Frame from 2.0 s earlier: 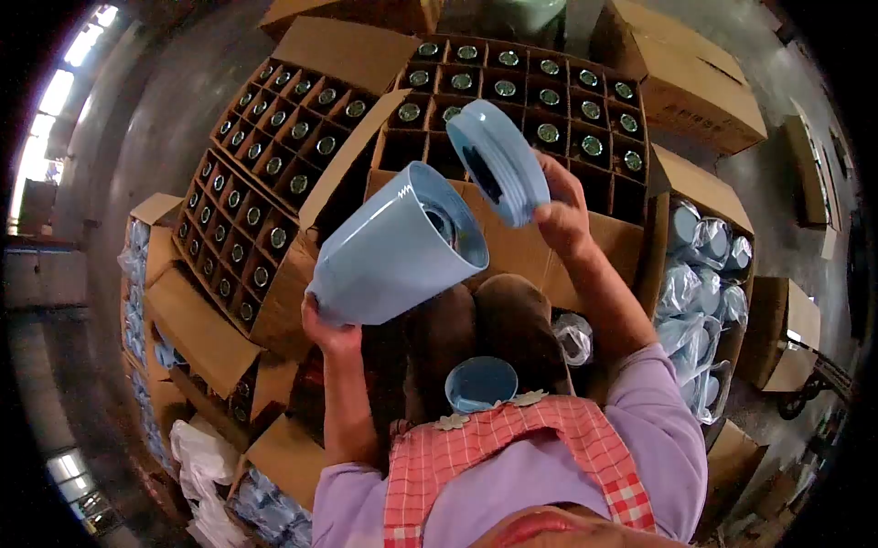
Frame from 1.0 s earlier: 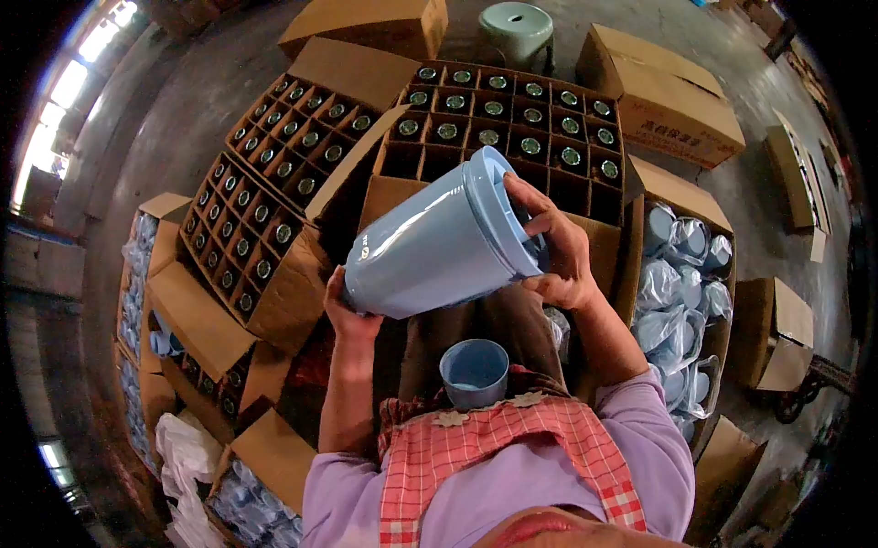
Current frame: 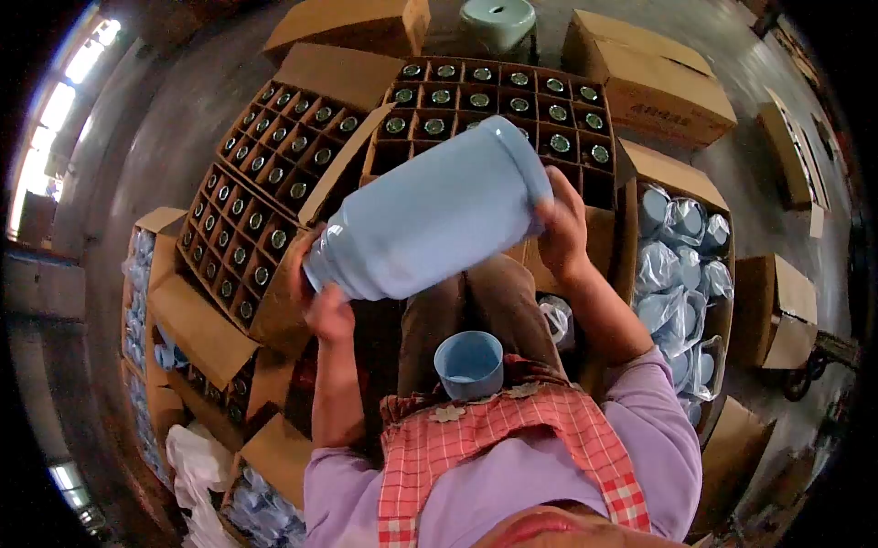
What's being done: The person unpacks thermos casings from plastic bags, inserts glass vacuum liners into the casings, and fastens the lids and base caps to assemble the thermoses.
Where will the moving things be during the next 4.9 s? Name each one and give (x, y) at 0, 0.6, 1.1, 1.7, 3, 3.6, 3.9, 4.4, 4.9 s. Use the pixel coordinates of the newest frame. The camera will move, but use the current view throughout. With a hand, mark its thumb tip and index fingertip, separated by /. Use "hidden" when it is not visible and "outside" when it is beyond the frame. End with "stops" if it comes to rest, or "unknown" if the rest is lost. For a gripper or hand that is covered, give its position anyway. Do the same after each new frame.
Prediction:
light blue thermos casing: (425, 216) (444, 207) (451, 205) (456, 250) (533, 276) (440, 307) (435, 311) (457, 297) (453, 298)
blue ring base cap: (521, 171) (543, 172) (550, 171) (544, 232) (598, 218) (411, 250) (406, 256) (433, 260) (442, 261)
blue cup lid: (469, 363) (469, 363) (469, 363) (469, 363) (469, 363) (474, 389) (472, 395) hidden hidden
clear plastic bag: (556, 321) (556, 321) (556, 321) (556, 321) (556, 321) (556, 321) (554, 322) (510, 168) (458, 164)
left hand: (326, 280)/(307, 234) (320, 264)/(313, 209) (333, 246)/(321, 209) (355, 237)/(387, 237) (456, 373)/(445, 328) (372, 288)/(379, 284) (379, 274)/(392, 273) (472, 191)/(474, 168) (436, 147)/(430, 140)
right hand: (538, 204)/(526, 188) (561, 216)/(541, 188) (561, 199)/(544, 189) (553, 249)/(544, 225) (625, 211)/(596, 206) (550, 299)/(555, 274) (552, 292)/(552, 294) (527, 125)/(511, 122) (475, 145)/(481, 134)

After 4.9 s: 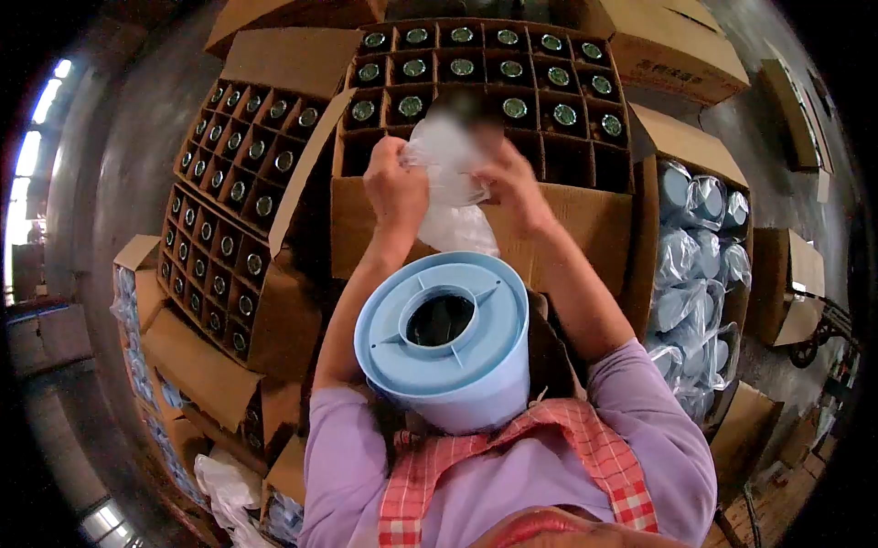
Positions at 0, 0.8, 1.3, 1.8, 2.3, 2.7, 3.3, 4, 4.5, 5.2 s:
light blue thermos casing: (460, 367) (458, 364) (519, 346) (768, 340) (733, 310) (732, 306) hidden hidden hidden hidden
light blue thermos casing: hidden hidden hidden hidden (735, 270) (735, 270) (786, 289) (553, 442) (519, 376) (561, 410)
blue ring base cap: (442, 321) (433, 284) hidden hidden hidden hidden hidden hidden hidden hidden
blue ring base cap: hidden hidden hidden hidden hidden hidden hidden hidden (515, 291) (589, 320)
clear plastic bag: (449, 185) (464, 345) (531, 345) (776, 346) (734, 310) (726, 310) hidden hidden hidden hidden
clear plastic bag: hidden hidden hidden hidden (753, 278) (752, 273) (791, 292) (564, 410) (720, 377) hidden
left hand: (414, 157)/(405, 149) (379, 423)/(384, 402) (455, 343)/(463, 333) (737, 295)/(731, 298) (716, 300)/(716, 306) (712, 306)/(711, 303) (719, 236)/(710, 246) (536, 397)/(551, 336) (478, 432)/(484, 349) (532, 451)/(502, 359)
right hand: (470, 160)/(474, 133) (550, 426)/(539, 426) (574, 456)/(596, 446) (748, 412)/(748, 428) (738, 314)/(740, 324) (755, 289)/(764, 282) (801, 298)/(800, 287) (624, 437)/(648, 383) unknown

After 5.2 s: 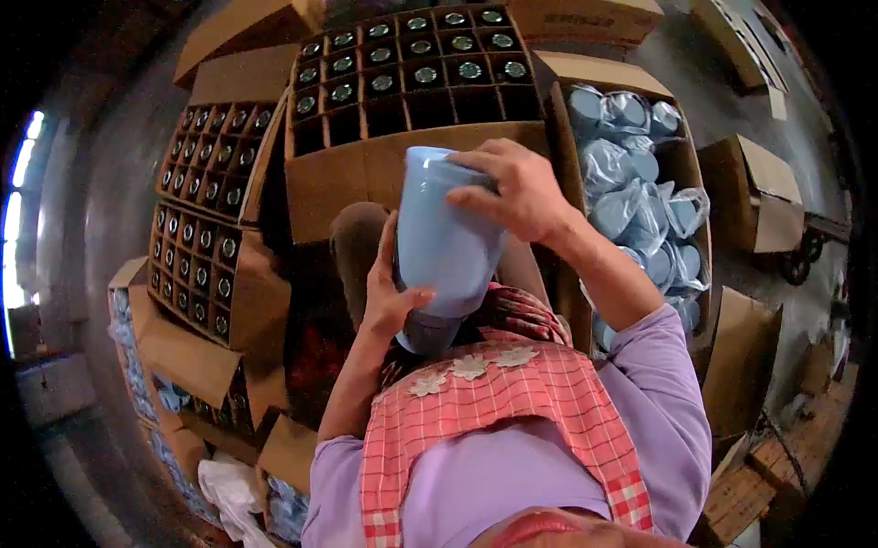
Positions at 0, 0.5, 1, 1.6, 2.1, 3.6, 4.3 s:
light blue thermos casing: (447, 240) (431, 174) (378, 120) (351, 131) (348, 135) (356, 245) (362, 229)
blue ring base cap: (453, 162) (496, 98) (431, 87) (423, 83) (428, 100) stops
blue cup lid: (428, 332) (429, 306) stops
silver glass vacuum liner: (514, 68) (514, 68) (514, 68) (514, 68) (514, 68) (465, 264) (430, 222)
left hand: (438, 297)/(397, 221) (371, 265)/(328, 215) (298, 183)/(289, 162) (297, 152)/(308, 152) (288, 156)/(300, 155) (268, 222)/(301, 198) (282, 230)/(297, 213)
right hand: (464, 194)/(467, 154) (507, 113)/(502, 108) (485, 69)/(456, 68) (429, 93)/(435, 83) (509, 73)/(506, 60) (447, 144)/(454, 141) (458, 254)/(449, 200)

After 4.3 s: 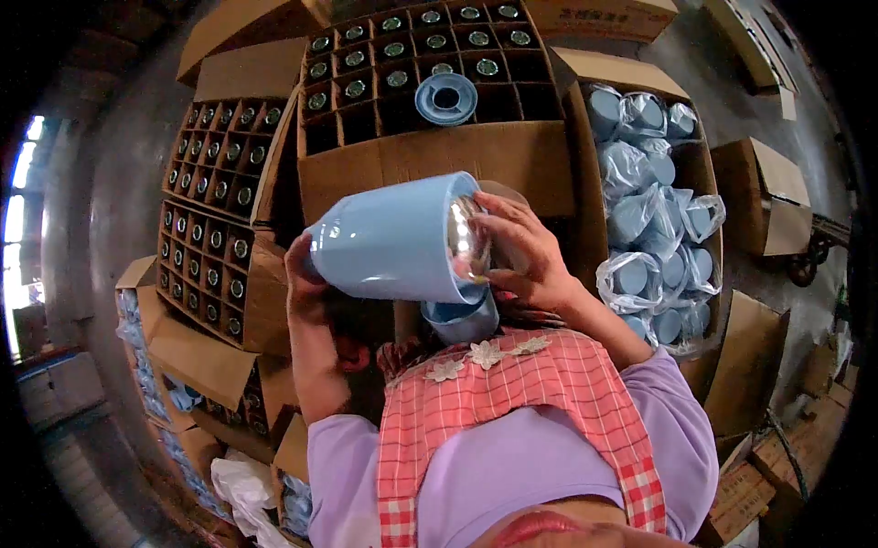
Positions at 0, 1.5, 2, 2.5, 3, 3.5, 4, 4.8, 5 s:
light blue thermos casing: (391, 244) (449, 173) (356, 164) (351, 187) (374, 193) (429, 176) (420, 160) (444, 171) (435, 171)
blue ring base cap: (446, 99) (446, 99) (444, 97) (417, 63) (440, 119) (499, 99) (501, 95) (510, 96) (529, 118)
silver glass vacuum liner: (464, 240) hidden (384, 119) (374, 161) hidden hidden hidden hidden hidden
left hand: (303, 241)/(318, 223) (359, 200)/(357, 173) (306, 201)/(315, 186) (300, 219)/(311, 198) (320, 235)/(345, 207) (332, 227)/(327, 206) (326, 210)/(326, 200) (356, 217)/(348, 202) (349, 219)/(346, 201)
right hand: (493, 274)/(485, 220) (498, 146)/(483, 139) (446, 122)/(444, 103) (448, 77)/(441, 67) (481, 196)/(476, 140) (509, 77)/(498, 103) (524, 101)/(502, 93) (542, 105)/(522, 113) (560, 123)/(535, 104)

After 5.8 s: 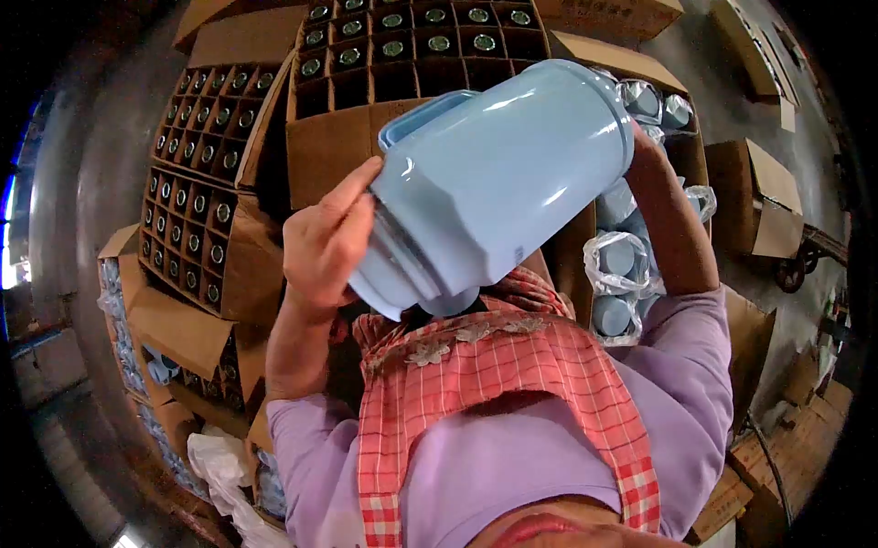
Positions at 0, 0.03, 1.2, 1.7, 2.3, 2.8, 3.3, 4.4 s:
light blue thermos casing: (494, 185) (497, 187) (404, 201) (379, 126) (396, 190) (387, 205) (402, 210) (418, 188)
blue ring base cap: (598, 107) (599, 109) (338, 148) (304, 48) (376, 113) (354, 139) (365, 154) (407, 121)
blue cup lid: (451, 300) (451, 300) (486, 267) (430, 207) (389, 298) (418, 321) hidden hidden
clear plastic bag: hidden hidden hidden hidden hidden (512, 217) (530, 120) (409, 89)
left hand: (381, 212)/(372, 193) (387, 217)/(381, 199) (347, 237)/(370, 229) (367, 169)/(382, 156) (324, 190)/(326, 181) (351, 164)/(350, 156) (449, 98)/(455, 94) (304, 165)/(299, 154)
right hand: (570, 106)/(551, 93) (571, 107)/(551, 95) (501, 281)/(516, 217) (565, 191)/(523, 196) (565, 221)/(560, 217) (511, 233)/(511, 232) (462, 142)/(458, 130) (496, 80)/(495, 66)

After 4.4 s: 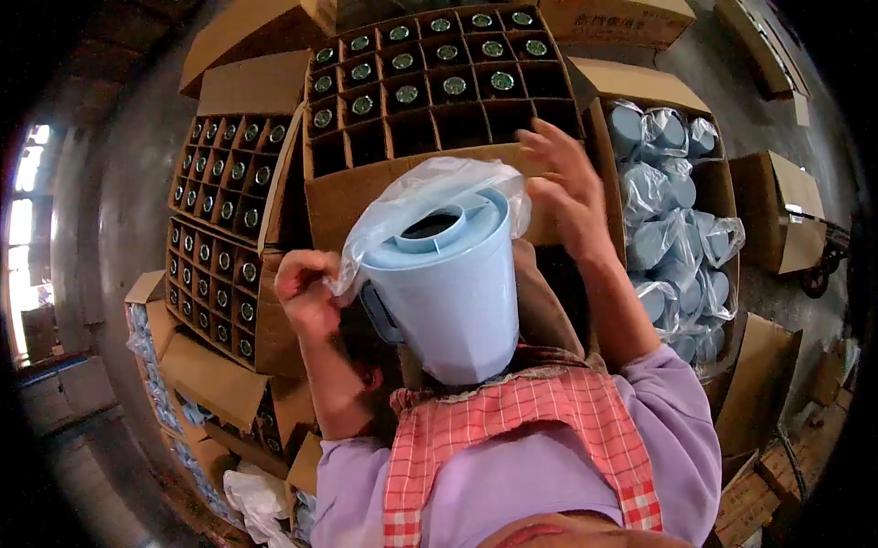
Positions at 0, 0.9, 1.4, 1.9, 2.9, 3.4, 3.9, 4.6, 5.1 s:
light blue thermos casing: (450, 295) (512, 262) (731, 176) (699, 176) hidden hidden hidden hidden hidden
light blue thermos casing: (701, 137) (701, 137) (701, 137) (701, 137) (730, 109) (452, 273) (494, 292) (506, 308) (507, 242)
blue cup lid: hidden (530, 364) (739, 159) (706, 175) hidden hidden hidden hidden hidden
clear plastic bag: (432, 192) (500, 240) (741, 177) (708, 181) hidden hidden hidden hidden hidden
clear plastic bag: (702, 134) (702, 134) (702, 134) (702, 134) (729, 121) (438, 257) (619, 159) hidden hidden
left hand: (329, 276)/(322, 265) (441, 448)/(448, 441) (492, 262)/(493, 226) (498, 205)/(493, 190) (573, 131)/(583, 137) (408, 219)/(439, 197) (424, 266)/(435, 253) (442, 276)/(443, 269) (454, 375)/(367, 288)
right hand: (528, 177)/(526, 153) (433, 330)/(428, 320) (748, 208)/(750, 202) (695, 214)/(698, 213) (734, 144)/(739, 138) (615, 332)/(626, 288) (805, 123)/(789, 96) (559, 294)/(562, 239) (603, 163)/(591, 155)

